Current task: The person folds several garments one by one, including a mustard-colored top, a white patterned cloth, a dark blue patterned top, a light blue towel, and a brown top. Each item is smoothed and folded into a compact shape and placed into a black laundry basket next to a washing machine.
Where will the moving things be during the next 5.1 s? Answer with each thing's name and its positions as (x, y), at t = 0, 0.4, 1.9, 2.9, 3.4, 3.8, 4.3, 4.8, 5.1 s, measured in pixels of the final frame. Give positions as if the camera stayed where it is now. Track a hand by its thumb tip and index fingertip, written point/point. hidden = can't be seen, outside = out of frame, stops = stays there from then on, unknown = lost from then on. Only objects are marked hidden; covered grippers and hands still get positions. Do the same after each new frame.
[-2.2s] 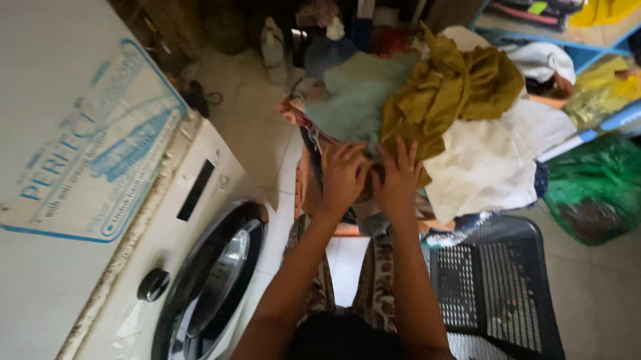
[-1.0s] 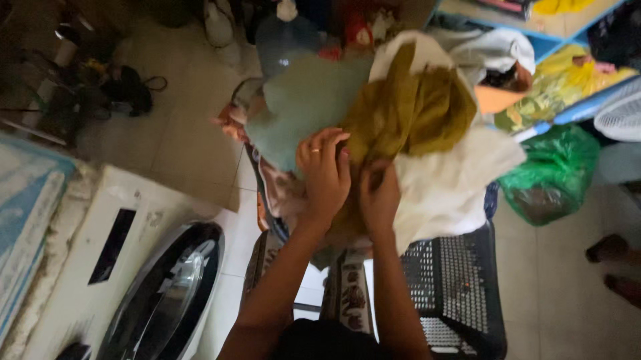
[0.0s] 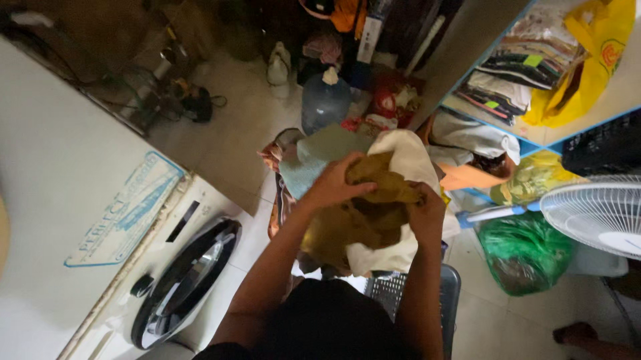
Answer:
mustard-colored top: (363, 210) (363, 208) (340, 191) (314, 225) (334, 203) (346, 209) (349, 190) (342, 134) (309, 64)
left hand: (365, 188)/(362, 163) (339, 166)/(339, 150) (317, 159)/(325, 155) (355, 210)/(355, 203) (351, 182)/(348, 168) (371, 194)/(367, 181) (379, 175)/(389, 173) (333, 107)/(330, 107) (299, 40)/(298, 39)
right hand: (406, 199)/(411, 195) (382, 212)/(389, 206) (382, 188)/(390, 188) (356, 220)/(358, 216) (352, 192)/(354, 190) (381, 203)/(384, 198) (380, 177)/(389, 170) (356, 165)/(356, 150) (290, 115)/(316, 102)

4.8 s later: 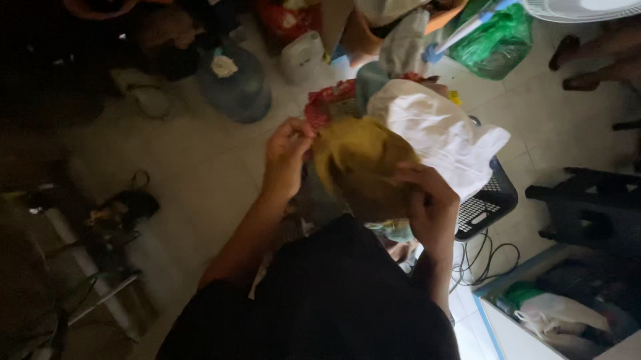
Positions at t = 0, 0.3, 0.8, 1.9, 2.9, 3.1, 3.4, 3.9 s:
mustard-colored top: (363, 165) (253, 133) (199, 137) (27, 212) outside outside outside outside
left hand: (311, 136)/(309, 140) (218, 125)/(214, 124) (201, 145)/(192, 143) outside outside unknown
right hand: (416, 189)/(402, 178) (298, 200)/(298, 155) (225, 119)/(216, 114) (64, 175)/(55, 173) unknown

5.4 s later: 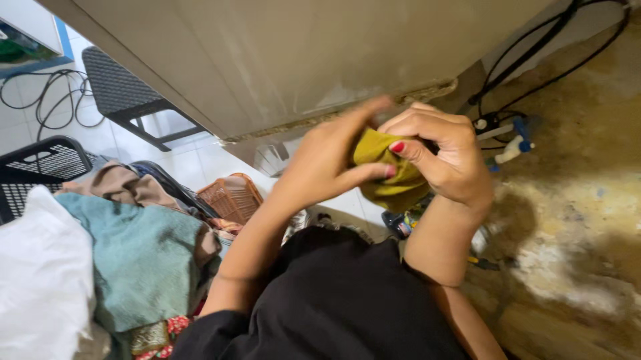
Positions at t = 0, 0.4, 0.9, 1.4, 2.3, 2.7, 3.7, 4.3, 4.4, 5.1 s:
mustard-colored top: (389, 170) (319, 132) (210, 118) (69, 135) (79, 105) (101, 36) outside outside outside (40, 33)
left hand: (387, 171)/(379, 109) (293, 120)/(292, 90) (171, 129)/(167, 95) (78, 155)/(16, 121) (84, 99)/(18, 61) (102, 25)/outside outside outside outside (5, 46)/outside
right hand: (396, 141)/(395, 136) (369, 132)/(372, 105) (265, 102)/(240, 86) (138, 113)/(104, 105) (143, 122)/(107, 91) (117, 105)/(107, 58) (138, 13)/(163, 0) (155, 30)/(157, 13) (157, 27)/(159, 15) (84, 83)/(109, 78)

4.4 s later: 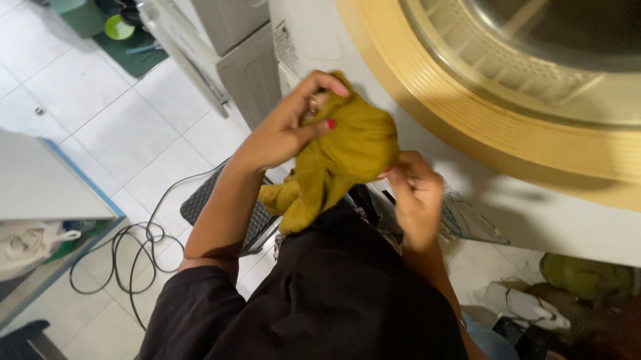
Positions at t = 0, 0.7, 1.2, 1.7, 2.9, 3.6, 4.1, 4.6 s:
mustard-colored top: (335, 155) (441, 264) (492, 320) (481, 341) outside (389, 341) (387, 300) (386, 333)
pile of clothes with light blue towel and tan garment: (345, 359) (345, 359) (345, 359) (345, 359) (345, 359) (346, 334) (342, 344) (343, 341)
left hand: (331, 130)/(342, 98) (484, 304)/(528, 307) (501, 332)/(539, 329) (499, 335)/(506, 327) (369, 344)/outside (356, 309)/(379, 299) (356, 314)/(379, 307) (354, 315)/(373, 307)
right hand: (392, 179)/(387, 167) (490, 284)/(493, 265) (530, 341)/(528, 323) outside outside outside unknown

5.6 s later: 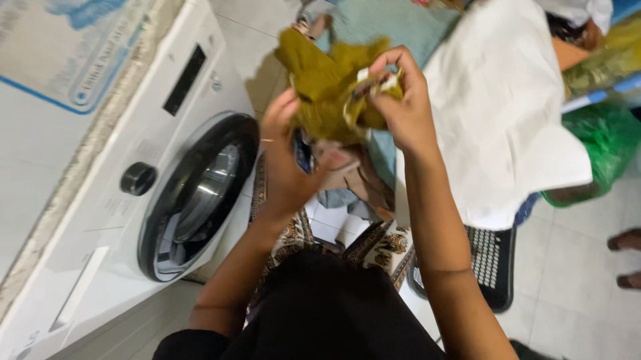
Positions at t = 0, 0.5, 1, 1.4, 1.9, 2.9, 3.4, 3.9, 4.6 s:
mustard-colored top: (335, 85) (343, 167) (325, 135) (311, 128) (368, 144) (354, 153) (365, 143) (344, 140) (298, 145)
left hand: (325, 145)/(293, 106) (349, 123)/(356, 112) (321, 63)/(338, 62) (274, 98)/(280, 48) (272, 118)/(297, 93) (374, 108)/(363, 72) (385, 127)/(384, 82) (323, 124)/(338, 90) (289, 114)/(300, 106)
right hand: (373, 100)/(377, 73) (420, 76)/(433, 62) (350, 146)/(350, 131) (360, 154)/(365, 131) (505, 90)/(549, 68) (411, 99)/(422, 75) (415, 129)/(422, 98) (384, 123)/(379, 96) (316, 115)/(328, 86)

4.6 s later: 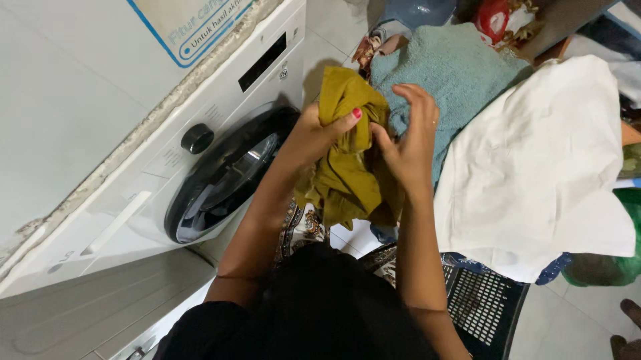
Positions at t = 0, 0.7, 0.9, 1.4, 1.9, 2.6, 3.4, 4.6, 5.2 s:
mustard-colored top: (349, 150) (446, 152) (397, 168) (380, 165) (399, 153) (531, 329) (476, 297) stops
white garment: (536, 165) (536, 165) (536, 165) (536, 165) (536, 165) (536, 165) (602, 186) (510, 146) hidden
blue and navy patterned garments: hidden hidden hidden hidden hidden hidden hidden (417, 152) (592, 205)
left hand: (351, 119)/(361, 115) (347, 102)/(352, 88) (367, 91)/(378, 73) (359, 112)/(368, 97) (372, 115)/(370, 100) (434, 224)/(432, 218) (523, 111)/(535, 94) (399, 94)/(373, 31) unknown
right hand: (376, 126)/(397, 102) outside (418, 148)/(459, 96) (458, 126)/(455, 125) (477, 164)/(472, 161) outside (571, 168)/(600, 141) (388, 193)/(410, 146) (617, 242)/outside

